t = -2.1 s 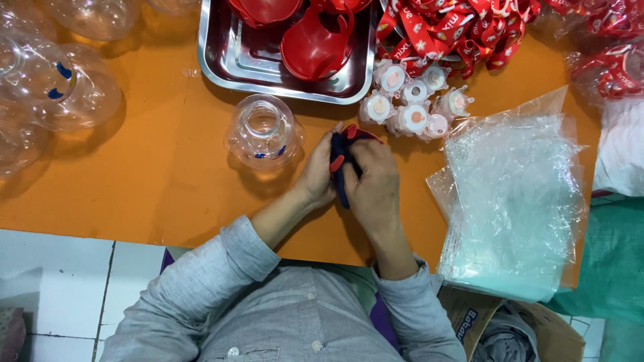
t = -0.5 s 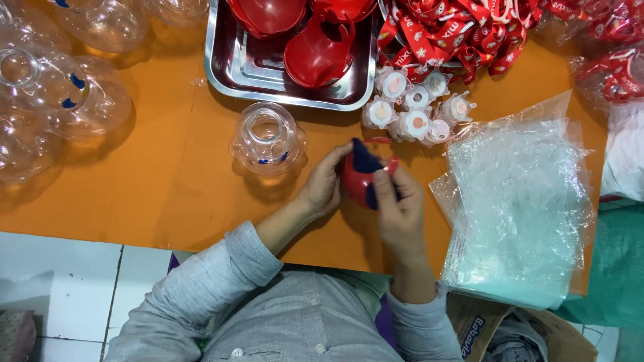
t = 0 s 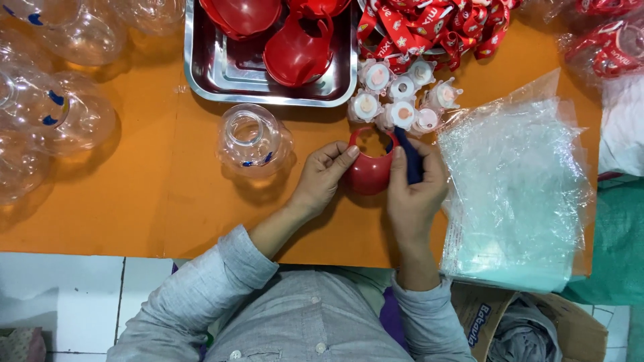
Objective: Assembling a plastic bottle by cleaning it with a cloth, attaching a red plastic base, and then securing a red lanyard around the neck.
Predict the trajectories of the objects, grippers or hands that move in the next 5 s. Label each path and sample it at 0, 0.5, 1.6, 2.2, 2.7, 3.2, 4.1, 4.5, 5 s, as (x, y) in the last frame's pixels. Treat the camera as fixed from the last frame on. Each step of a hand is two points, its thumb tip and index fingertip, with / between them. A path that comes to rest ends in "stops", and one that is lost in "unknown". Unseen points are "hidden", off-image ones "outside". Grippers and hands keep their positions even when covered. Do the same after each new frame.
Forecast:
red plastic base: (368, 171) (371, 162) (365, 165) (359, 159) (365, 151) (365, 158) (366, 171) (366, 164) (365, 150)
navy blue cloth: (408, 158) (366, 168) (387, 182) (376, 170) (362, 170) (363, 169) (378, 170) (390, 160) (362, 168)
left hand: (355, 147)/(358, 155) (349, 146)/(360, 157) (373, 168)/(372, 168) (359, 154)/(362, 165) (349, 168)/(367, 182) (368, 204)/(352, 206) (368, 200)/(349, 200) (358, 167)/(361, 187) (341, 144)/(348, 146)
right hand: (399, 147)/(405, 140) (362, 183)/(357, 157) (430, 158)/(421, 154) (385, 174)/(410, 145) (357, 180)/(362, 146) (385, 143)/(370, 131) (391, 166)/(381, 144) (409, 164)/(390, 159) (352, 190)/(343, 159)

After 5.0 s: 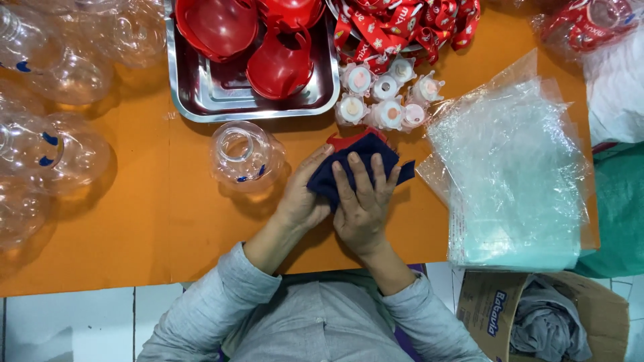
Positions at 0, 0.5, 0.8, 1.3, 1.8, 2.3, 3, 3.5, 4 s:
red plastic base: (354, 151) (347, 162) (366, 152) (368, 170) (360, 180) (352, 191) (349, 179) (348, 193) (349, 180)
navy blue cloth: (354, 169) (355, 160) (366, 161) (376, 177) (353, 174) (368, 203) (369, 197) (420, 161) (336, 193)
left hand: (330, 148)/(338, 149) (343, 154)/(351, 157) (352, 169)/(364, 171) (354, 170)/(367, 190) (352, 171)/(354, 201) (365, 178)/(358, 183) (340, 153)/(351, 131) (344, 164)/(359, 154) (328, 148)/(367, 150)
right hand: (347, 192)/(334, 163) (354, 173)/(363, 135) (368, 176)/(375, 137) (403, 165)/(406, 128) (362, 179)/(350, 150) (396, 158)/(384, 192) (410, 166)/(387, 196) (439, 163)/(481, 144) (342, 192)/(330, 204)

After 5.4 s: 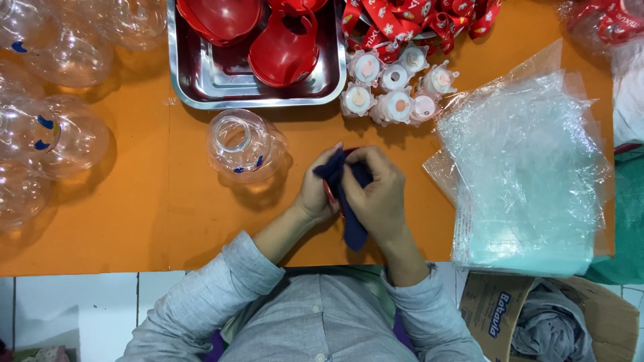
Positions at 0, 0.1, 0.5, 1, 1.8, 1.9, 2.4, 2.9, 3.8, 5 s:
red plastic base: (344, 181) (343, 181) (345, 174) (345, 172) (339, 165) (338, 159) (350, 160) (341, 173) (345, 172) (351, 166)
navy blue cloth: (345, 193) (350, 182) (345, 190) (339, 197) (332, 191) (329, 170) (322, 167) (342, 150) (340, 165) (333, 177)
left hand: (335, 145)/(358, 149) (336, 145)/(355, 147) (336, 143)/(364, 141) (341, 142)/(374, 145) (334, 124)/(363, 153) (334, 119)/(358, 141) (327, 135)/(363, 134) (329, 132)/(350, 139) (343, 131)/(364, 142) (336, 139)/(368, 141)
right hand: (345, 165)/(347, 162) (359, 159)/(361, 160) (352, 180)/(347, 176) (326, 187)/(327, 173) (322, 181)/(324, 165) (324, 174)/(328, 150) (323, 174)/(315, 176) (336, 152)/(337, 149) (340, 157)/(329, 172) (334, 198)/(322, 180)

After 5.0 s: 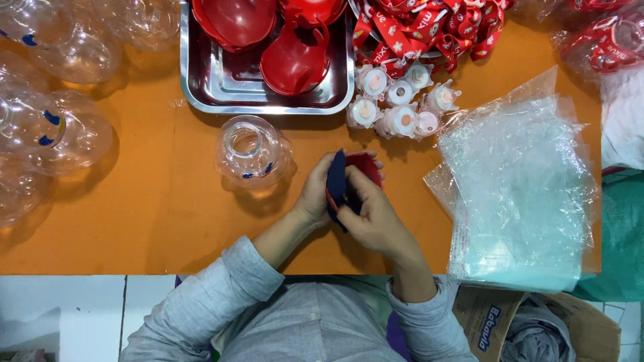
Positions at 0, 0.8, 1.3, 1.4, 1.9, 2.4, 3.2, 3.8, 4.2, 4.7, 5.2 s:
red plastic base: (356, 177) (352, 181) (353, 185) (352, 185) (351, 187) (351, 180) (353, 176) (361, 167) (373, 166) (381, 163) hidden
navy blue cloth: (340, 187) (355, 182) (353, 171) (356, 168) (347, 178) (345, 175) (352, 190) (391, 203) (430, 188) (375, 171) (373, 167)
left hand: (343, 150)/(374, 154) (348, 146)/(369, 156) (339, 147)/(353, 159) (340, 148)/(355, 158) (336, 148)/(350, 156) (350, 140)/(366, 155) (348, 155)/(373, 145) (342, 143)/(354, 147) (349, 149)/(363, 142) (354, 162)/(370, 159) (351, 161)/(377, 170)
right hand: (339, 208)/(329, 190) (366, 178)/(354, 175) (362, 166)/(360, 161) (368, 165)/(368, 160) (351, 174)/(342, 172) (343, 192)/(346, 196) (327, 222)/(335, 197) (380, 183)/(389, 175) (452, 172)/(445, 175) (366, 203)/(376, 165) (361, 202)/(366, 166)

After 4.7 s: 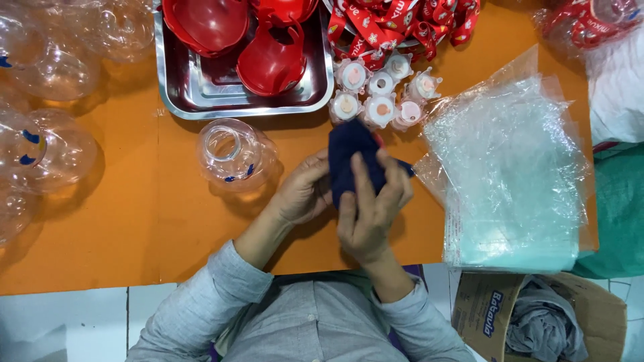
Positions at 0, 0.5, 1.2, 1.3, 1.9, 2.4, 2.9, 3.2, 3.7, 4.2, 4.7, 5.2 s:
red plastic base: (364, 153) hidden hidden hidden (367, 204) (360, 180) (353, 156) (351, 165) (351, 161) (324, 157) (342, 160) (340, 150)
navy blue cloth: (355, 161) (353, 157) (345, 155) (354, 161) (390, 197) (368, 168) (381, 150) (396, 135) (382, 144) (328, 130) (378, 146) (354, 154)
left hand: (337, 154)/(353, 150) (334, 154)/(360, 160) (363, 199)/(372, 195) (361, 196)/(372, 192) (363, 205)/(380, 197) (351, 183)/(363, 175) (332, 156)/(349, 147) (327, 156)/(344, 148) (328, 150)/(349, 139) (324, 143)/(327, 137) (335, 147)/(330, 133) (316, 145)/(327, 111)
right hand: (348, 193)/(356, 155) (345, 192)/(347, 156) (365, 176)/(351, 158) (360, 199)/(343, 163) (401, 171)/(389, 194) (356, 191)/(353, 174) (359, 188)/(395, 152) (392, 168)/(411, 130) (412, 117)/(385, 152) (333, 166)/(322, 138) (351, 120)/(364, 171) (361, 116)/(339, 141)

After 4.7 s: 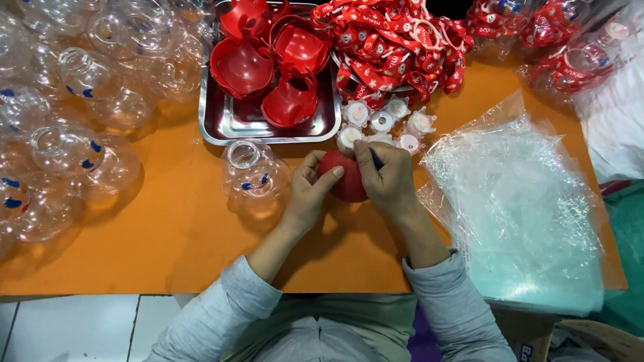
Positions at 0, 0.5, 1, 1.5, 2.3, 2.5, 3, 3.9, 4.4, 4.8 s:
red plastic base: (345, 176) (344, 171) (330, 180) (327, 180) (327, 184) (329, 183) (331, 182) (335, 181) (325, 188) (326, 189)
navy blue cloth: (374, 158) (356, 171) (370, 159) (332, 194) (331, 196) (331, 208) (328, 218) (319, 204) (323, 178) (326, 172)
left hand: (340, 168)/(337, 158) (323, 165)/(333, 139) (311, 157)/(322, 144) (311, 153)/(333, 164) (316, 148)/(343, 156) (323, 155)/(359, 159) (322, 158)/(364, 161) (322, 162)/(339, 163) (319, 156)/(334, 162) (321, 154)/(334, 164)
right hand: (350, 135)/(363, 181) (361, 138)/(342, 159) (398, 140)/(386, 142) (327, 199)/(316, 193) (332, 188)/(323, 182) (325, 203)/(314, 195) (322, 219)/(309, 213) (323, 202)/(312, 200) (332, 178)/(325, 173) (338, 168)/(333, 166)

